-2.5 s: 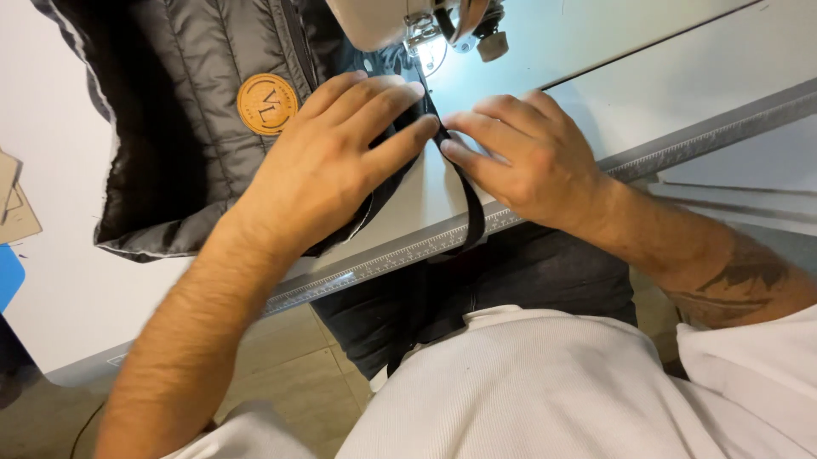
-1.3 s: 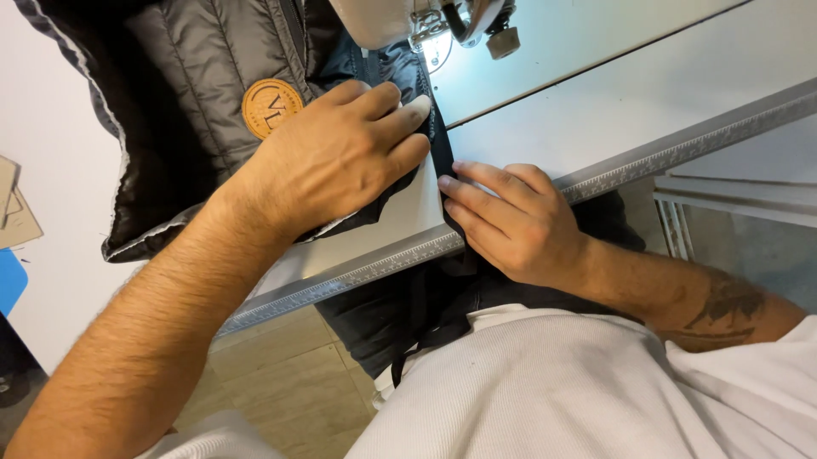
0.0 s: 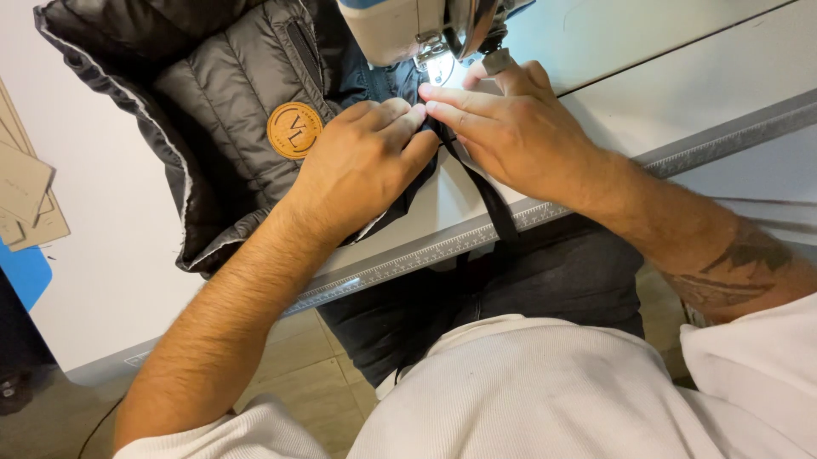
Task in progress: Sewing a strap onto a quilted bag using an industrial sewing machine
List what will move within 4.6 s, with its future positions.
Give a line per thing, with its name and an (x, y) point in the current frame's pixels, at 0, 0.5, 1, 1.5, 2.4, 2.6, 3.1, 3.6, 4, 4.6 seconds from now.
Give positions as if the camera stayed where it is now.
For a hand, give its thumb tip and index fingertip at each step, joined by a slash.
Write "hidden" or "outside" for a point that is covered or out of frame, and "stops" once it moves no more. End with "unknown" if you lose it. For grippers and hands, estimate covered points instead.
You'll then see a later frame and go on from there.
black and gray quilted bag: (255, 125) (245, 111) (240, 105) (245, 111) (246, 118) (246, 122) (246, 110) (230, 93) (239, 99) (245, 126)
black strap: (477, 179) (462, 159) (438, 166) (440, 166) (464, 184) (469, 183) (473, 177) (437, 154) (425, 158) (435, 173)
left hand: (421, 138)/(414, 144) (395, 157)/(440, 133) (407, 139)/(414, 136) (419, 139)/(407, 145) (410, 132)/(408, 140) (411, 128)/(404, 141) (381, 140)/(427, 105) (379, 123)/(365, 134) (396, 132)/(379, 140) (415, 154)/(402, 154)
right hand: (457, 130)/(425, 105) (456, 151)/(462, 153) (448, 216)/(445, 207) (452, 230)/(448, 219) (453, 140)/(429, 122) (448, 134)/(431, 118) (451, 134)/(439, 128) (447, 162)/(448, 171) (436, 209)/(430, 203) (444, 208)/(434, 197)

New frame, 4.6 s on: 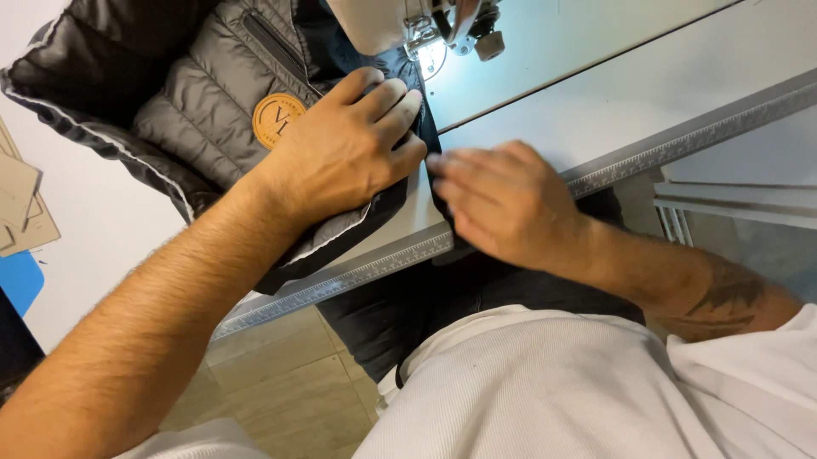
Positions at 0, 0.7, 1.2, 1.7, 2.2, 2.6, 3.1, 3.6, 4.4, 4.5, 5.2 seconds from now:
black and gray quilted bag: (236, 119) (242, 133) (241, 132) (226, 119) (244, 140) (245, 144) (241, 141) (248, 148) (250, 144) (244, 141) (246, 150)
black strap: (434, 163) (466, 174) (474, 178) (447, 154) (440, 171) (436, 172) (451, 179) (452, 182) (448, 174) (447, 179) (468, 153)
left hand: (413, 144)/(399, 144) (413, 133)/(407, 136) (416, 134)/(422, 118) (386, 134)/(370, 148) (410, 148)/(395, 150) (414, 153)/(387, 165) (409, 148)/(386, 159) (406, 146)/(395, 153) (395, 142)/(425, 113) (409, 142)/(404, 155) (409, 136)/(400, 141)
right hand: (444, 199)/(433, 188) (451, 111)/(425, 94) (446, 122)/(434, 117) (451, 180)/(452, 179) (450, 246)/(445, 242) (445, 251)/(434, 243) (454, 124)/(423, 109) (452, 116)/(427, 107) (445, 123)/(437, 119) (443, 123)/(440, 122) (450, 142)/(464, 148)

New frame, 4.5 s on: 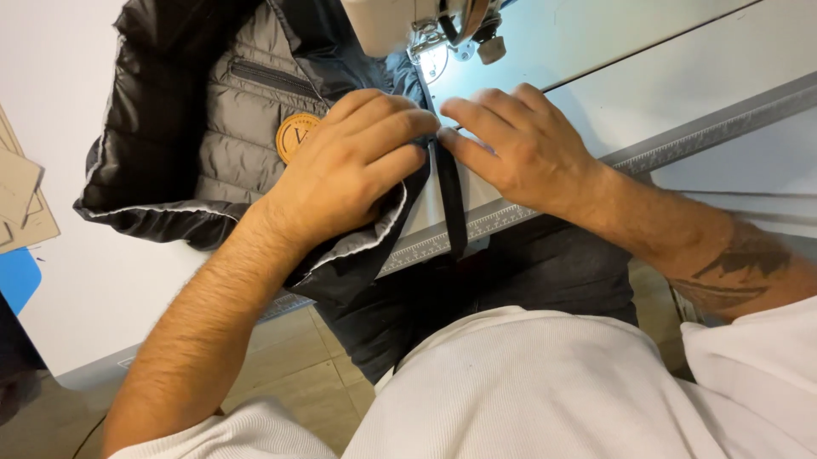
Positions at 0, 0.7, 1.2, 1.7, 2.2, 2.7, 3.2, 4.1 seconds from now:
black and gray quilted bag: (257, 143) (256, 152) (272, 151) (275, 162) (277, 156) (274, 134) (269, 131) (282, 148)
black strap: (449, 182) (470, 158) (440, 170) (455, 183) (453, 176) (460, 169) (454, 150) (459, 179)
left hand: (415, 146)/(410, 158) (413, 140)/(405, 145) (416, 136)/(414, 138) (422, 131)/(418, 137) (422, 122)/(415, 144) (420, 121)/(444, 103) (401, 129)/(426, 118) (422, 140)/(414, 140)
right hand: (446, 129)/(443, 128) (454, 147)/(467, 153) (457, 221)/(441, 211) (486, 137)/(465, 138) (457, 116)/(432, 100) (441, 125)/(456, 111) (468, 194)/(457, 189) (480, 120)/(451, 88)

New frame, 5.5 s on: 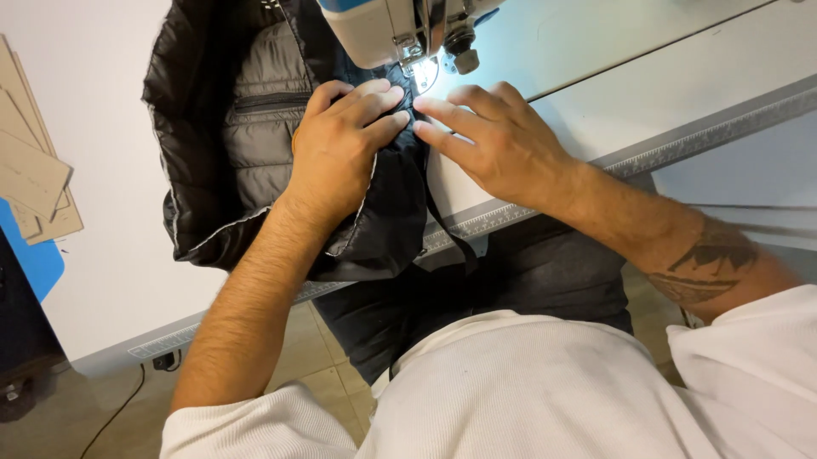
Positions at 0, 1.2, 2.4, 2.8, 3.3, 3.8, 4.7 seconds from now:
black and gray quilted bag: (278, 145) (291, 153) (295, 141) (295, 137) (289, 144) stops
black strap: (430, 198) (441, 185) (442, 179) stops
left hand: (389, 122)/(405, 117) (398, 130)/(400, 144) (396, 124)/(399, 128) (411, 120)/(403, 133) (400, 124)/(394, 139) (399, 123)/(396, 132) (380, 156)/(390, 162)
right hand: (447, 128)/(421, 125) (455, 259)/(449, 254) (434, 156)/(452, 152) (442, 157)/(441, 162) (441, 113)/(416, 103) (444, 115)/(417, 105) (466, 214)/(451, 207)

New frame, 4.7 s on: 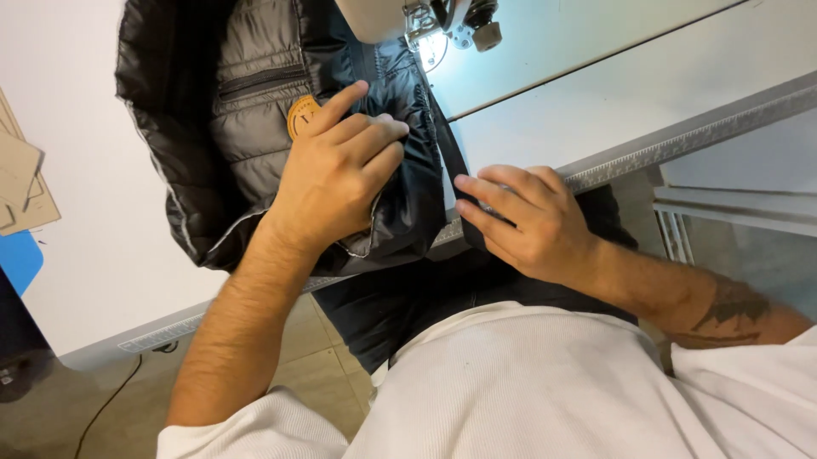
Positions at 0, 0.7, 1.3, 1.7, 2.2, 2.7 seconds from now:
left hand: (385, 145)/(396, 151) (409, 149)/(411, 148) (405, 142)/(403, 152) (406, 117)/(415, 112) (440, 161)/(414, 179) (418, 153)/(422, 144)
right hand: (477, 210)/(461, 201) (500, 219)/(478, 211) (447, 110)/(430, 100) (458, 97)/(428, 80) (489, 218)/(479, 212) (481, 234)/(478, 231)

